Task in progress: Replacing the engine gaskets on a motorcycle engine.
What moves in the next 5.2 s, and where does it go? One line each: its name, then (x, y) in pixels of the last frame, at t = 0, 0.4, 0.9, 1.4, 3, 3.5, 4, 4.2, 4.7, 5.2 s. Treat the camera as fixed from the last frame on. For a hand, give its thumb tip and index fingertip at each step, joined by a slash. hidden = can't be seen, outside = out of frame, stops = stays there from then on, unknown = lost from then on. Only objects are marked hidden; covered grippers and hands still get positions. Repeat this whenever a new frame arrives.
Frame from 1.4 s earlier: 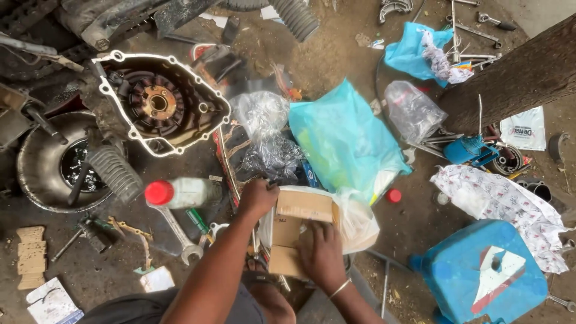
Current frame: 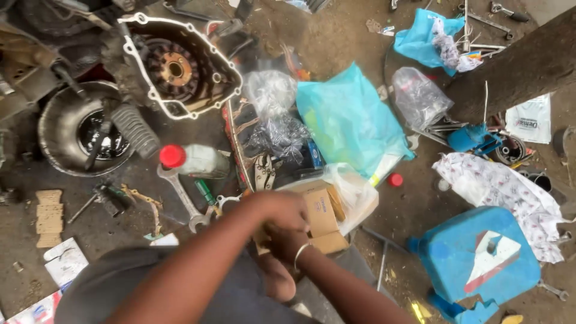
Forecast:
brown cardboard box: (311, 221) (299, 214) (285, 218) (291, 214) (306, 208) (344, 216) (347, 241) (356, 253) (380, 259) (347, 239)
engine cylinder wrapped in clear plastic: hidden hidden (255, 223) (255, 223) (299, 216) (335, 228) (343, 261) (343, 267) (383, 274) (359, 270)
left hand: (299, 227)/(299, 222) (296, 228)/(292, 174) (254, 216)/(283, 177) (273, 196)/(288, 172) outside unknown
right hand: (266, 243)/(269, 225) (296, 237)/(298, 219) (294, 244)/(277, 218) (320, 245)/(320, 186) (300, 220)/(304, 192) (351, 184)/(353, 186) (330, 211)/(346, 207) (330, 210)/(344, 207) (400, 234)/(408, 247) (327, 272)/(345, 274)

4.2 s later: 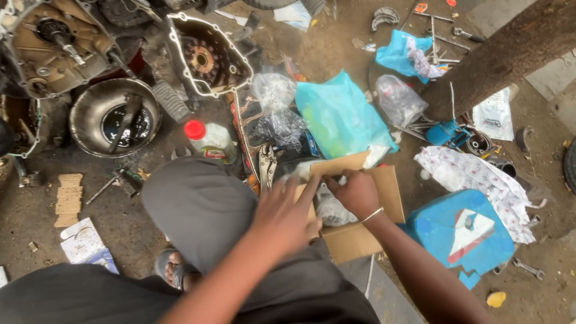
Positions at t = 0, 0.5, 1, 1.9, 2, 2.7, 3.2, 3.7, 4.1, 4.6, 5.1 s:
brown cardboard box: (349, 209) (371, 213) (342, 196) (329, 143) (328, 142) (315, 152) (307, 153) (316, 160) (311, 161) (308, 182) (308, 182)
engine cylinder wrapped in clear plastic: (335, 205) (368, 206) (345, 192) (399, 260) (399, 264) (350, 226) (326, 210) (327, 228) stops
clear plastic gasket packet: hidden hidden hidden (306, 156) (306, 156) (306, 156) (306, 156) (298, 165) (306, 163) (326, 158) (155, 231)
left hand: (318, 223)/(316, 171) (340, 208)/(355, 160) (304, 210)/(321, 165) (297, 165)/(299, 139) (297, 165)/(298, 138) (280, 185)/(281, 164) (284, 186)/(285, 166) (294, 177)/(284, 166) (287, 180)/(284, 175) (300, 161)/(286, 141) (116, 281)/(123, 262)
right hand: (326, 178)/(338, 178) (386, 190)/(395, 202) (322, 215)/(337, 214) (403, 270)/(431, 284) (401, 274)/(429, 291) (357, 206)/(359, 210) (335, 185)/(342, 187) (305, 170)/(305, 165) (304, 177)/(306, 169) (345, 162)/(349, 154) (274, 189)/(273, 178)

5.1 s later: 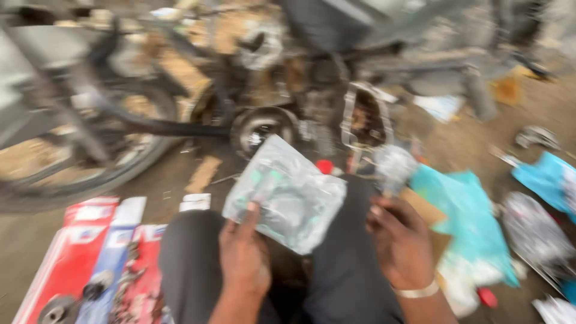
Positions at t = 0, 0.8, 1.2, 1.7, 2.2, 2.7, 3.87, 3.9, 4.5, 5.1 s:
clear plastic gasket packet: (285, 194) (324, 218) (355, 202) (406, 192) (382, 208) (342, 242) hidden hidden hidden hidden
green cylinder gasket: hidden hidden (405, 213) outside (526, 221) (409, 224) (255, 150) (256, 149) (250, 138) (239, 139)
left hand: (254, 210)/(259, 202) (276, 231)/(282, 227) (317, 227)/(328, 224) (375, 209)/(374, 196) (373, 197)/(375, 187) (356, 203)/(352, 185) (211, 176)/(198, 155) (213, 177)/(198, 152) (78, 152)/(80, 149) (84, 155)/(93, 145)
right hand: (380, 211)/(383, 203) (368, 242)/(363, 241) (456, 206)/(452, 210) outside (562, 254)/(569, 238) (462, 215)/(461, 203) (268, 152)/(266, 146) (270, 149)/(269, 143) (267, 151)/(273, 135) (258, 147)/(260, 137)

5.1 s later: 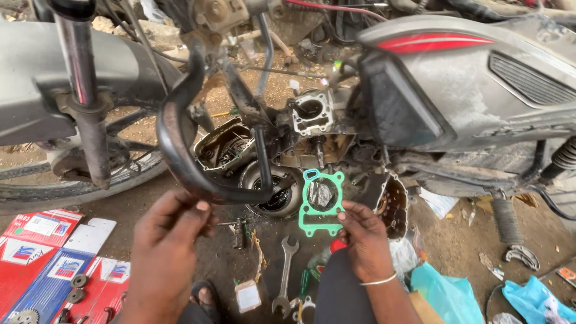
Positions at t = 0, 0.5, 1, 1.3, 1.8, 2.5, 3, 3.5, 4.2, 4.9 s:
green cylinder gasket: (321, 202) (326, 195) (321, 179) (322, 165) (290, 100) (299, 108) (303, 104) (308, 104) stops
dark metal connecting rod: (297, 107) (278, 107) (286, 102) (290, 100) hidden hidden (290, 98) (297, 96) stops
left hand: (200, 207)/(205, 195) (282, 112)/(270, 102) (298, 100)/(300, 76) (291, 105)/(298, 91) (267, 85)/(275, 94) (278, 95)/(270, 89) (282, 105)/(286, 97) (291, 103)/(291, 91) (295, 101)/(295, 91) (295, 101)/(296, 91)
right hand: (341, 217)/(343, 205) (343, 210)/(344, 200) (340, 195)/(343, 185) (341, 181)/(344, 168) (307, 104)/(307, 95) (314, 103)/(316, 97) (304, 109)/(318, 92) (309, 114)/(322, 104) (310, 118)/(317, 110) (311, 117)/(315, 110)

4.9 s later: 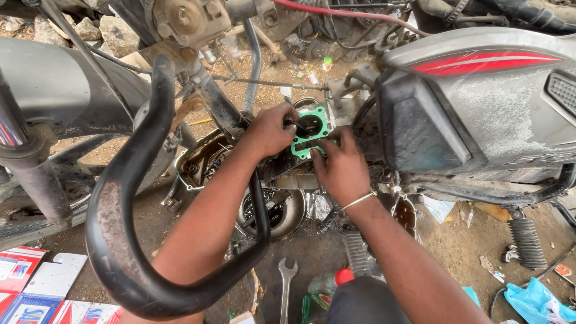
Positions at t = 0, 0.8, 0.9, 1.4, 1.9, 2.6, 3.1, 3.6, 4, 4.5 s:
green cylinder gasket: (311, 132) (312, 130) (312, 130) (312, 130) (311, 130) (308, 136) (298, 128) (325, 191) (331, 226) (335, 224)
dark metal connecting rod: (297, 125) (297, 123) (297, 122) (297, 123) (298, 123) (294, 124) (301, 122) (308, 119) stops
left hand: (293, 131)/(294, 119) (294, 129)/(294, 118) (294, 128)/(295, 117) (294, 128)/(294, 117) (295, 127)/(295, 115) (289, 133)/(287, 102) (289, 125)/(285, 93) (293, 107)/(288, 94) (299, 124)/(310, 107) (310, 124)/(335, 97)
right hand: (314, 153)/(318, 145) (318, 153)/(323, 140) (317, 153)/(323, 140) (316, 152)/(324, 137) (317, 152)/(325, 137) (318, 157)/(325, 143) (311, 159)/(319, 141) (332, 224)/(345, 207) (344, 266)/(346, 254) (351, 263)/(349, 252)

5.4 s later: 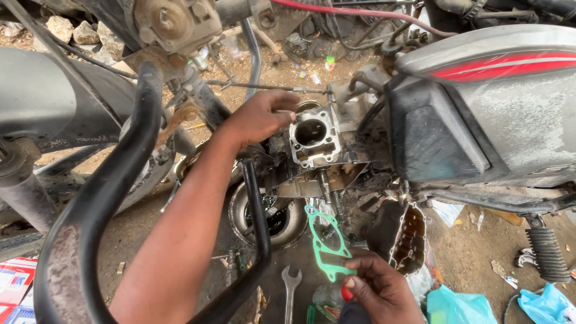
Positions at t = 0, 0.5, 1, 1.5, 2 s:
green cylinder gasket: (329, 243) (326, 239) (325, 237) (365, 222) hidden
left hand: (294, 120)/(301, 102) (288, 133)/(286, 125) (279, 129)/(277, 118) outside outside
right hand: (352, 280)/(348, 265) (346, 277)/(343, 265) (344, 276)/(343, 265) (380, 263)/(376, 262) unknown

